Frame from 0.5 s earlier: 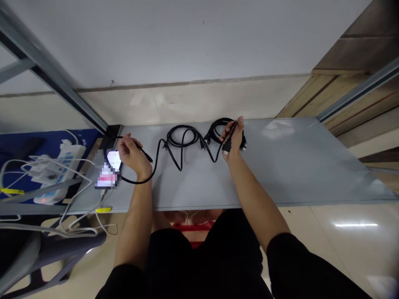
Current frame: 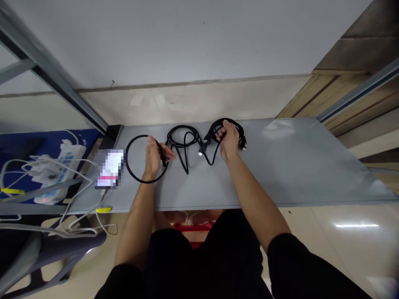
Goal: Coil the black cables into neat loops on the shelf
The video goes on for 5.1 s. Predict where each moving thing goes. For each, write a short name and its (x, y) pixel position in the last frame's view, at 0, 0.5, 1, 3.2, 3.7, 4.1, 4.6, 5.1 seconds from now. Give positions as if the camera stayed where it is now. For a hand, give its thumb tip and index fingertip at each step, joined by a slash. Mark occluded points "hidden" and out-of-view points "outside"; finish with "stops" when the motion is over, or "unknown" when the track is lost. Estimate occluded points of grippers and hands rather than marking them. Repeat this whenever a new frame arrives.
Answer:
black HDMI cable: (181, 152) (176, 157) (172, 158) (190, 157) (191, 161) (191, 151) stops
left hand: (146, 134)/(168, 151) (184, 155)/(185, 142) (180, 154)/(180, 141) (179, 144)/(180, 153) (184, 146)/(183, 156) (181, 143)/(180, 139) (178, 143)/(181, 141) (177, 140)/(180, 147)
right hand: (224, 118)/(223, 129) (196, 133)/(199, 140) (179, 160)/(181, 155) (192, 140)/(192, 141) (186, 145)/(187, 142) (195, 131)/(198, 140) (198, 129)/(194, 131) (195, 132)/(198, 142)

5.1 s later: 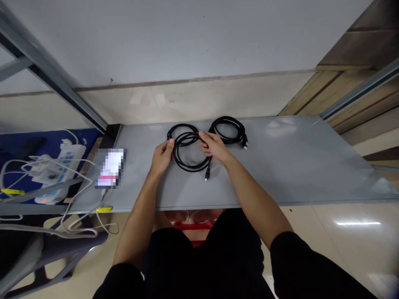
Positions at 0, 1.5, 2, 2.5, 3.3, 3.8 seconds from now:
black HDMI cable: (192, 152) (186, 155) (187, 152) (206, 142) (225, 132) (228, 130)
thinner black HDMI cable: (183, 134) (183, 134) (183, 134) (183, 134) (180, 137) (181, 149)
left hand: (177, 139)/(180, 146) (177, 139)/(180, 137) (176, 147)/(178, 143) (177, 145)/(181, 145) (179, 146)/(176, 145) (170, 151)/(166, 140)
right hand: (195, 131)/(198, 140) (187, 141)/(185, 137) (192, 137)/(188, 133) unknown

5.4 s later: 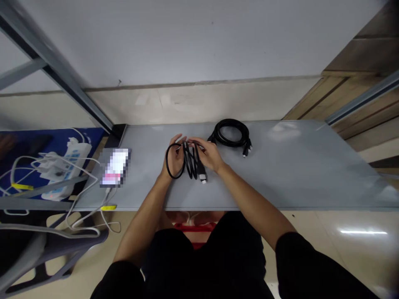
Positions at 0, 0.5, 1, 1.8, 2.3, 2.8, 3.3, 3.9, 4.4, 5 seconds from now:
thinner black HDMI cable: (186, 160) (189, 162) (180, 155) (178, 155) (179, 154) (178, 156) (182, 156) (185, 143) (193, 144) (195, 151)
left hand: (189, 144)/(189, 143) (193, 148)/(195, 148) (167, 135)/(166, 138) (154, 132)/(158, 133) (168, 134)/(170, 136) (187, 149)/(184, 141) (182, 148)/(180, 135) (175, 146)/(172, 142) (178, 144)/(183, 142) (185, 143)/(186, 145)
right hand: (190, 144)/(185, 142) (190, 146)/(185, 145) (198, 137)/(195, 138) (218, 123)/(211, 125) (212, 126)/(218, 133) (189, 152)/(191, 151) (197, 150)/(202, 153) (204, 138)/(205, 148) (208, 127)/(215, 141) (199, 133)/(201, 141)

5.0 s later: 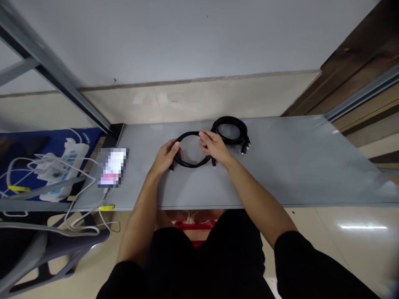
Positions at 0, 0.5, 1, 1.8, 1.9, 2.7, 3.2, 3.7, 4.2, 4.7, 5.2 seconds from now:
black HDMI cable: (230, 130) (230, 130) (230, 130) (230, 130) (230, 130) (231, 123) (191, 150) (185, 152) (190, 151) (197, 157) (186, 151)
thinner black HDMI cable: (192, 149) (183, 153) (183, 157) (185, 156) (184, 152) (184, 138) (180, 134) stops
left hand: (182, 142)/(183, 144) (175, 137)/(175, 136) (176, 141)/(176, 141) (176, 145)/(182, 140) (176, 142)/(183, 137) (191, 136)/(187, 127) (193, 135)/(195, 125) unknown
right hand: (195, 132)/(198, 139) (191, 140)/(196, 144) (187, 141)/(191, 144) (242, 124)/(235, 113) (243, 125)/(240, 113) (243, 111)/(240, 106) (200, 130)/(196, 127) (199, 135)/(196, 132) (204, 132)/(200, 128) (193, 141)/(186, 137) (195, 140)/(191, 139)

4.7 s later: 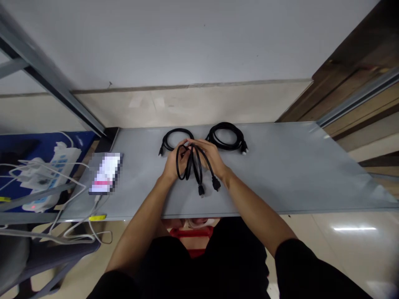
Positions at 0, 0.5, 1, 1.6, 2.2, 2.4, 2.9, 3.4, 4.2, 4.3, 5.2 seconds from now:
black HDMI cable: (195, 163) (183, 157) (191, 155) (175, 155) (179, 157) (183, 158) (173, 158) (187, 144) (186, 154) (186, 156) (190, 161)
left hand: (191, 149)/(191, 145) (168, 135)/(169, 135) (150, 132)/(150, 128) (131, 127)/(140, 133) (176, 137)/(184, 149) (188, 156)/(190, 146) (179, 154)/(180, 141) (170, 149)/(167, 149) (176, 157)/(174, 159) (177, 159)/(175, 159) (185, 148)/(186, 142)
right hand: (191, 147)/(184, 143) (193, 146)/(189, 144) (199, 141)/(195, 139) (228, 122)/(216, 125) (198, 137)/(201, 142) (195, 139)/(199, 144) (179, 160)/(183, 158) (232, 123)/(226, 127) (199, 138)/(201, 141) (197, 139)/(200, 139) (191, 143)/(188, 142)

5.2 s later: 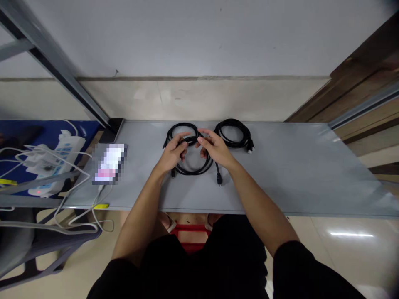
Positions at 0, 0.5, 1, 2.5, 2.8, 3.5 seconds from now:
black HDMI cable: (194, 156) (201, 143) (197, 148) (195, 144) (194, 149) (190, 149)
left hand: (189, 143)/(190, 136) (187, 144)/(189, 135) (185, 135)/(186, 142) (186, 145)/(183, 128) (183, 148)/(186, 132) (177, 149)/(183, 128)
right hand: (196, 138)/(193, 136) (212, 123)/(211, 129) (206, 125)/(203, 137) (206, 129)/(201, 124) (201, 132)/(194, 133) (198, 141)/(194, 128)

